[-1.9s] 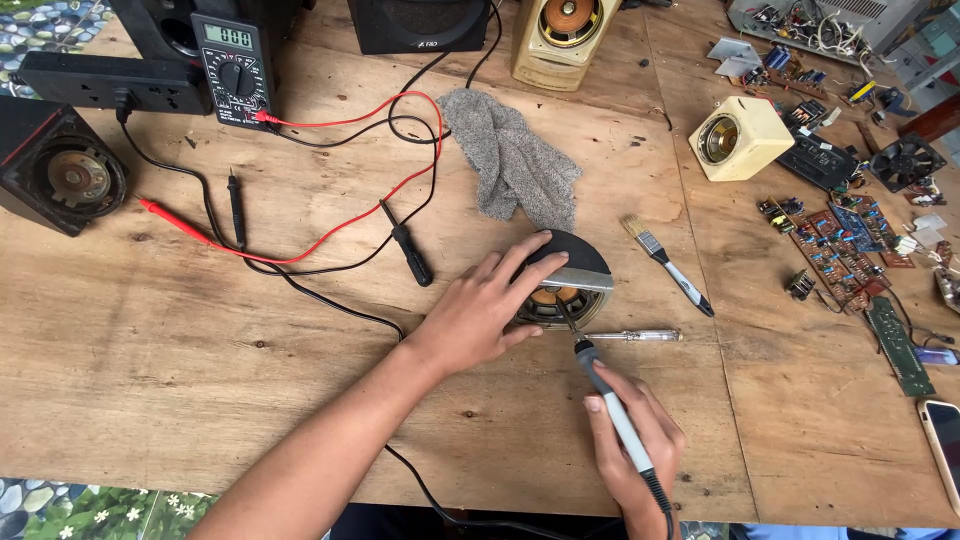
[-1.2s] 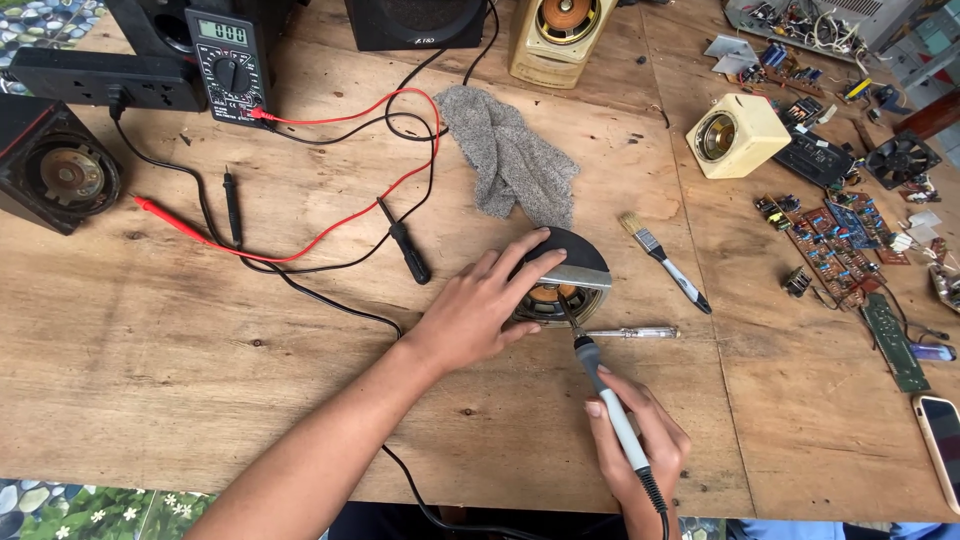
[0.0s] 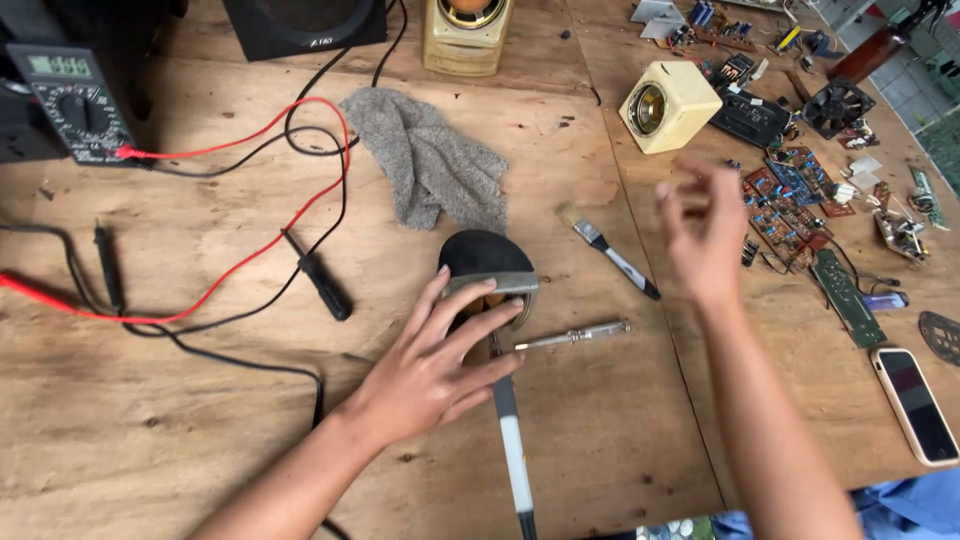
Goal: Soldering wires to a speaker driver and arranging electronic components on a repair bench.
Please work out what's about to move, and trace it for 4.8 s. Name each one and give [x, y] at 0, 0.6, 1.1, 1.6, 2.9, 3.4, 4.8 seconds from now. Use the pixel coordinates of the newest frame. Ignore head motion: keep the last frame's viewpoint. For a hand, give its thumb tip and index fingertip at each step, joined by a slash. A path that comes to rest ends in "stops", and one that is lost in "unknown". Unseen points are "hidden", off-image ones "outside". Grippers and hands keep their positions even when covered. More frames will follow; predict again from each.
grey and white soldering iron: [509, 426] [505, 397] [504, 406] [504, 410] [506, 435] [510, 435] [521, 439]
cream cube speaker: [669, 106] [668, 106] [662, 110] [624, 121] [565, 165] stops
left hand: [492, 387]/[515, 360] [500, 368]/[513, 359] [488, 378]/[512, 367] [497, 362]/[514, 356] [490, 398]/[514, 377] [493, 396]/[513, 374] [3, 236]/outside
right hand: [664, 185]/[677, 168] [660, 103]/[715, 85] [659, 108]/[706, 92] [627, 132]/[642, 97] [605, 252]/[621, 234] [675, 470]/[640, 366] [504, 446]/[496, 414]

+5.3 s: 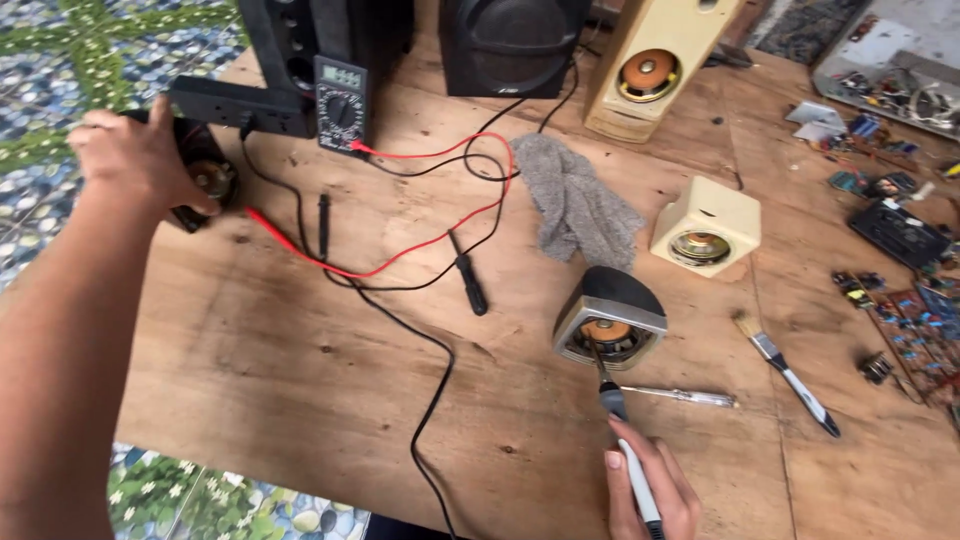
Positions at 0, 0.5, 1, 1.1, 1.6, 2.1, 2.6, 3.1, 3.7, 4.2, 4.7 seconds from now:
grey and white soldering iron: [626, 444] [628, 451] [634, 453] [634, 453] [636, 450] [635, 452] [640, 454] [639, 450] [640, 453] [639, 458] [649, 456]
small black box speaker: [192, 168] [195, 166] [188, 164] [186, 167] [190, 166] [190, 165] [181, 168] [174, 170] [173, 175] [157, 149] [860, 217]
left hand: [225, 213]/[154, 92] [241, 208]/[155, 104] [245, 198]/[167, 98] [243, 215]/[159, 103] [237, 210]/[157, 103] [233, 211]/[155, 105] [235, 204]/[145, 105] [227, 216]/[144, 109] [217, 208]/[143, 127] [207, 191]/[127, 91] [784, 280]/[924, 150]
right hand: [613, 451]/[609, 426] [617, 456]/[612, 427] [620, 453]/[616, 423] [619, 455]/[616, 423] [620, 455]/[620, 425] [620, 459]/[620, 427] [623, 458]/[622, 425] [624, 455]/[625, 426] [628, 458]/[626, 427] [624, 457]/[620, 428] [632, 451]/[630, 421]

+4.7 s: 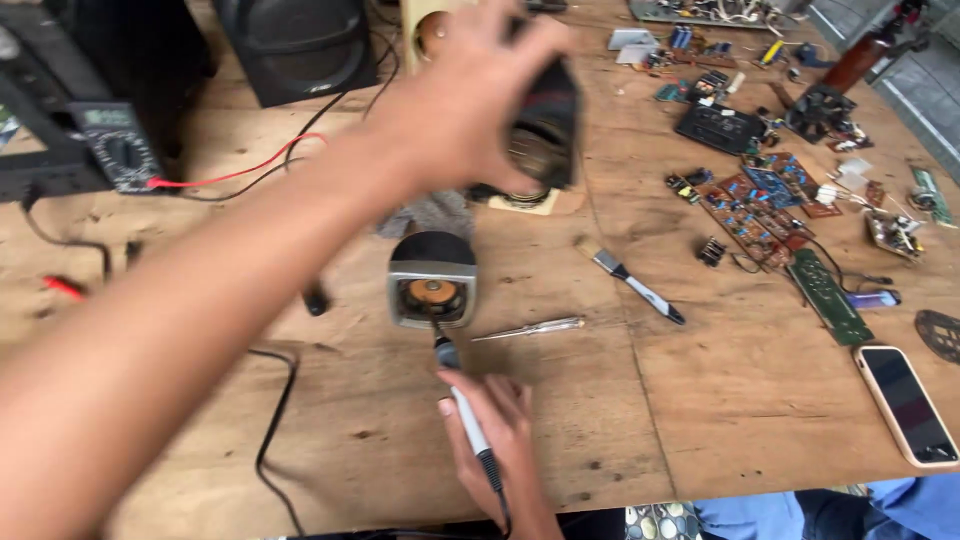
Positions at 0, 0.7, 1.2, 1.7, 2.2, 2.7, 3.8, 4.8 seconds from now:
grey and white soldering iron: [462, 402] [480, 435] [491, 456] [485, 431] [466, 391] [469, 394] [470, 401] [468, 388]
small black box speaker: [537, 127] [622, 189] [626, 188] [627, 185] [607, 179] stops
left hand: [528, 203]/[568, 52] [590, 226]/[653, 169] [599, 224]/[665, 160] [609, 224]/[676, 140] [427, 237]/[444, 226] [417, 281]/[442, 260] [423, 275]/[443, 254] [424, 276]/[444, 256]
right hand: [445, 403]/[439, 376] [473, 396]/[480, 406] [474, 386]/[485, 408] [472, 410]/[471, 406] [448, 396]/[450, 358] [450, 396]/[451, 363] [456, 400]/[454, 374] [452, 389]/[454, 357]

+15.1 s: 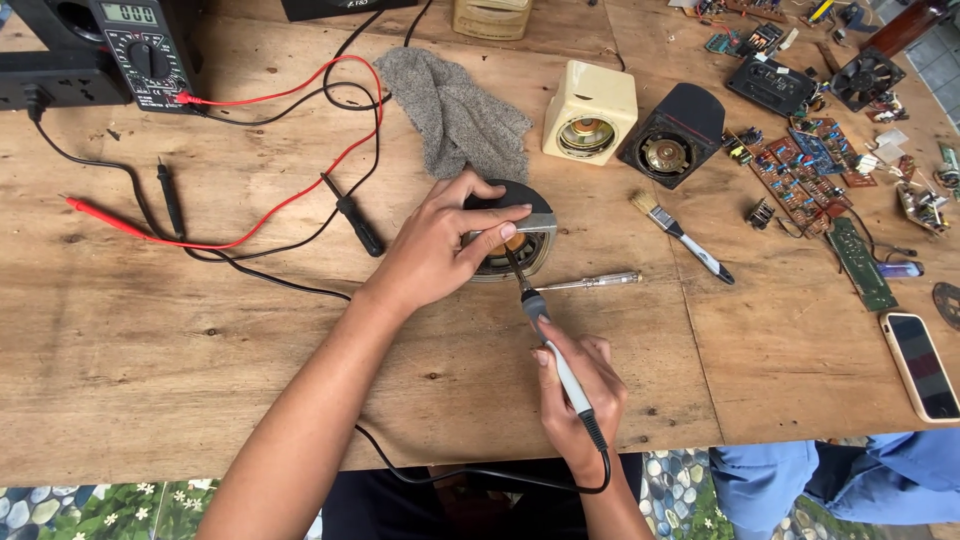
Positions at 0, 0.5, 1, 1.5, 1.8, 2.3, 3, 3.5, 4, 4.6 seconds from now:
grey and white soldering iron: [557, 353] [559, 359] [557, 357] [556, 353] [556, 352] [559, 355] [568, 360] [579, 382] [580, 364] [555, 352]
left hand: [505, 229]/[529, 212] [505, 230]/[531, 211] [505, 229]/[530, 211] [506, 229]/[531, 211] [507, 229]/[529, 212] [512, 233]/[532, 213] [517, 245]/[530, 219] stops
right hand: [538, 355]/[541, 325] [543, 358]/[544, 328] [540, 356]/[542, 327] [537, 350]/[540, 321] [538, 350]/[540, 320] [541, 347]/[541, 323] [550, 347]/[548, 326] [554, 360]/[583, 364] [555, 340]/[572, 309] [531, 331]/[549, 292]

